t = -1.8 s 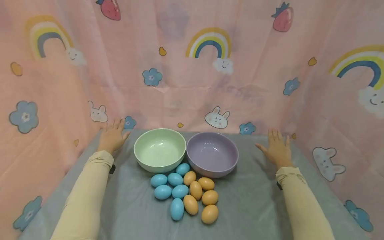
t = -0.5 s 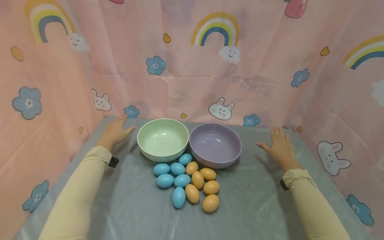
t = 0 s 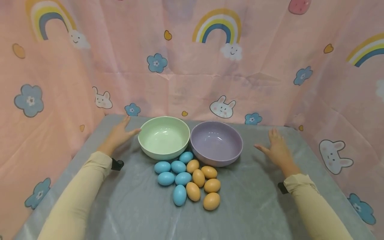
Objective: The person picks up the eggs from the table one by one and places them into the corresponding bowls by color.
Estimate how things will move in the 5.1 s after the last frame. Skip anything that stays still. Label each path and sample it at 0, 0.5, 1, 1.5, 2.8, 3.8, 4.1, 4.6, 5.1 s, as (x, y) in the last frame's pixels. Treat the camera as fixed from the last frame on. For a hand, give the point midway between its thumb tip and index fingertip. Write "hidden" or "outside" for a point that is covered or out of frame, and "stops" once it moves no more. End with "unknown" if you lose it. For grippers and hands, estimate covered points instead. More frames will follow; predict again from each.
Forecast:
left hand: (142, 121) (142, 125) (143, 128) (144, 131) stops
right hand: (267, 137) (265, 141) (262, 146) (259, 148) (241, 164) (223, 177) (220, 178) (219, 181) (217, 183)

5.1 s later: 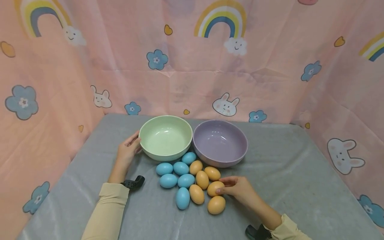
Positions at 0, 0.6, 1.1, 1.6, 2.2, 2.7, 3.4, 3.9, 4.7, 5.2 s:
orange egg: (216, 189) (222, 170) (219, 144) (212, 140) (209, 143) (209, 145) (207, 147) (217, 140) stops
right hand: (222, 185) (228, 165) (226, 140) (220, 136) (217, 140) (216, 142) (216, 143) (221, 143) (224, 174) (224, 190)

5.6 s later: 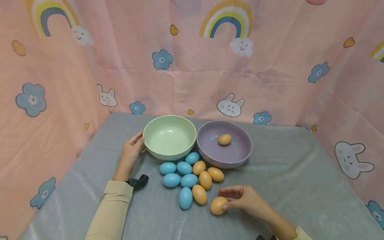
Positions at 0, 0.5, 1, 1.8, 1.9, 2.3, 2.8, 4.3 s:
orange egg: (219, 205) (219, 206) (219, 205) (222, 166) (223, 161) (221, 149) (221, 139) (218, 143)
right hand: (225, 197) (224, 200) (224, 199) (228, 162) (228, 157) (227, 144) (227, 135) (224, 139)

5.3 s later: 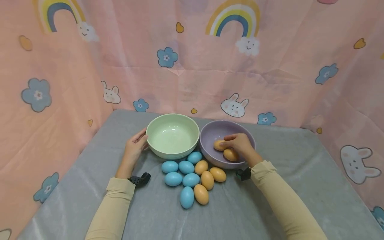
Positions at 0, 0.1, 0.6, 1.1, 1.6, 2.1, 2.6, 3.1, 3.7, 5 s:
orange egg: (202, 194) (202, 194) (202, 194) (202, 194) (202, 194) (202, 194) (202, 194) (202, 195) (201, 194) (209, 178)
right hand: (227, 141) (228, 140) (227, 148) (222, 168) (218, 186) (215, 195) (213, 198) (211, 196) (209, 196) (217, 176)

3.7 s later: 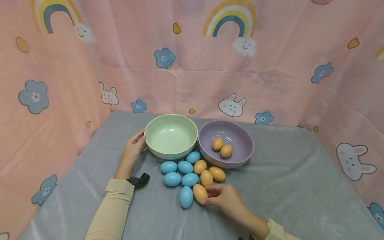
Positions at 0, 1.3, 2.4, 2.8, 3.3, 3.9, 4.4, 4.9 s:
orange egg: (200, 194) (208, 178) (221, 138) (224, 136) (225, 135) (223, 136) (221, 139) (219, 140)
right hand: (208, 195) (215, 175) (228, 138) (232, 137) (232, 134) (231, 136) (229, 138) (228, 139)

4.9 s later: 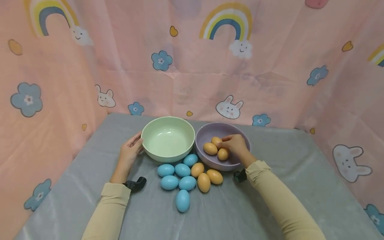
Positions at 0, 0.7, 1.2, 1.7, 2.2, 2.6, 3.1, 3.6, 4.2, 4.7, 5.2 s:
orange egg: (215, 177) (215, 177) (215, 177) (215, 177) (215, 177) (215, 177) (215, 177) (215, 177) (214, 177) (218, 176) (223, 151)
right hand: (225, 141) (227, 145) (223, 164) (226, 171) (230, 176) (229, 177) (226, 177) (223, 177) (222, 176) (226, 173) (231, 150)

